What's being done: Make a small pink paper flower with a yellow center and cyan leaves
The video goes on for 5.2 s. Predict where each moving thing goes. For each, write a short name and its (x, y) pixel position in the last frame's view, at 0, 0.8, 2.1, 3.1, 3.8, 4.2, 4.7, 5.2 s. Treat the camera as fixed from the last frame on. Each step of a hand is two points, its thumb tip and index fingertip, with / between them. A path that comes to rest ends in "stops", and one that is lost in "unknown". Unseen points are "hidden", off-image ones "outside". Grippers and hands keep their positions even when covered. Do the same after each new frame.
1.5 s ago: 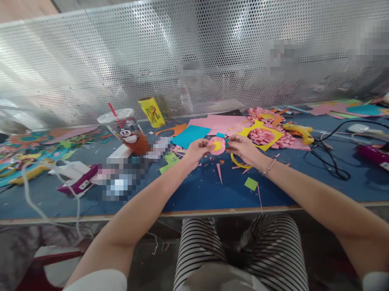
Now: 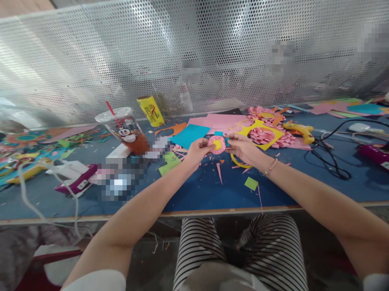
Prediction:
pink paper flower with yellow center: (217, 145) (217, 144) (219, 146) (209, 145) (205, 142) (207, 143) (208, 149) (208, 145)
left hand: (217, 146)/(211, 146) (216, 146)/(211, 147) (219, 149)/(214, 148) (213, 145)/(210, 148) (207, 141)/(207, 144) (209, 140)/(209, 142) (210, 144)/(208, 146) (212, 147)/(207, 146)
right hand: (227, 142)/(228, 139) (223, 144)/(224, 141) (226, 146)/(226, 137) (221, 145)/(221, 140) (213, 136)/(216, 133) (214, 135)/(218, 131) (216, 147)/(218, 139) (217, 145)/(218, 136)

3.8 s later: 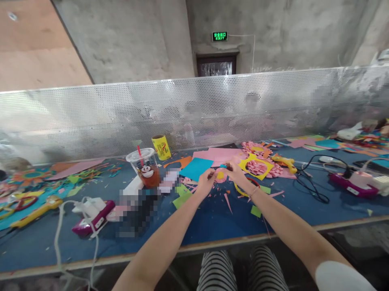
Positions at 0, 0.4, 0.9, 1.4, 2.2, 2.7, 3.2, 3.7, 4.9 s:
pink paper flower with yellow center: (221, 175) (223, 177) (222, 180) (222, 177) (229, 182) stops
left hand: (218, 173)/(218, 176) (220, 173)/(219, 174) (220, 176)/(217, 177) (222, 178)/(216, 177) (209, 174)/(208, 170) (213, 180)/(213, 177) (212, 175)/(212, 174) (212, 176)/(212, 174) (214, 175)/(212, 164)
right hand: (222, 169)/(223, 167) (223, 169)/(225, 165) (224, 178)/(225, 171) (225, 176)/(225, 169) (229, 175)/(229, 171) (214, 185)/(208, 182) (214, 189)/(205, 182) (216, 191)/(209, 190) (216, 192)/(206, 186)

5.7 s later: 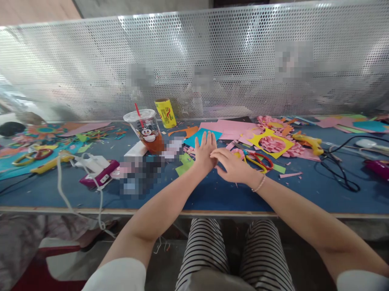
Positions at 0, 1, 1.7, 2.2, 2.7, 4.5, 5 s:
large cyan paper sheet: (202, 137) (202, 137) (202, 137) (203, 139) (203, 138) (232, 117) (215, 115)
scissors with yellow and red handles: (257, 159) (257, 159) (257, 159) (256, 163) (256, 163) hidden (265, 124)
left hand: (216, 148)/(214, 134) (212, 152)/(209, 138) (222, 157)/(224, 145) (212, 151)/(205, 147) (206, 150)/(205, 148) (222, 139)/(222, 142) (209, 133)/(209, 136)
right hand: (219, 167)/(210, 159) (220, 168)/(211, 158) (213, 165)/(203, 152) (250, 156)/(255, 152) (252, 160)/(255, 157) unknown

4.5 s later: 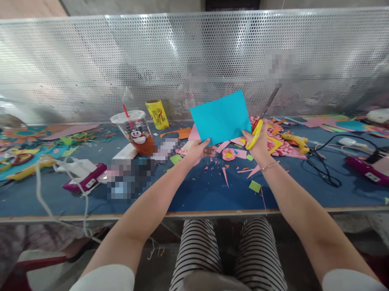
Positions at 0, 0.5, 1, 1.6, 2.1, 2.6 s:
large cyan paper sheet: (221, 118) (205, 116) (186, 109) (200, 108) stops
scissors with yellow and red handles: hidden (253, 125) (233, 142) (233, 137) stops
left hand: (213, 140)/(213, 143) (200, 135)/(200, 138) (185, 131)/(186, 135) (192, 130)/(195, 140) stops

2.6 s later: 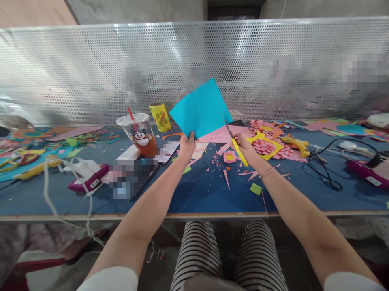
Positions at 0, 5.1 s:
large cyan paper sheet: (201, 110) (225, 130)
scissors with yellow and red handles: (234, 141) (249, 138)
left hand: (192, 131)/(195, 140) (211, 143)/(206, 149)
right hand: (229, 143)/(231, 140) (247, 131)/(244, 145)

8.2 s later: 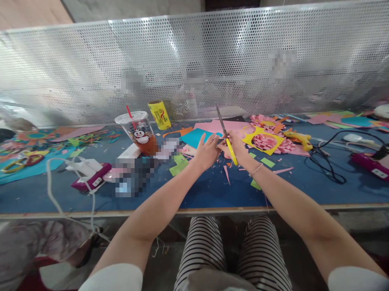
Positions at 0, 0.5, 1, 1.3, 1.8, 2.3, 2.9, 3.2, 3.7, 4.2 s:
scissors with yellow and red handles: (227, 137) (252, 128) (253, 126) (235, 133) (240, 132) (243, 132) (242, 133) (242, 132) (242, 133) (238, 134)
left hand: (221, 152)/(223, 146) (223, 151)/(223, 152) (199, 129)/(198, 131) (241, 155)/(234, 151) (230, 147)/(231, 150) (239, 155)/(239, 152) (233, 148)/(231, 149) (206, 130)/(206, 131) (208, 131)/(208, 132) (223, 145)/(229, 143)
right hand: (218, 146)/(222, 137) (238, 131)/(247, 126) (244, 130)/(249, 125) (234, 137)/(235, 129) (228, 136)/(234, 130) (227, 133)/(235, 131) (226, 134)/(235, 132) (227, 136)/(236, 132) (229, 141)/(232, 134) (224, 142)/(228, 138)

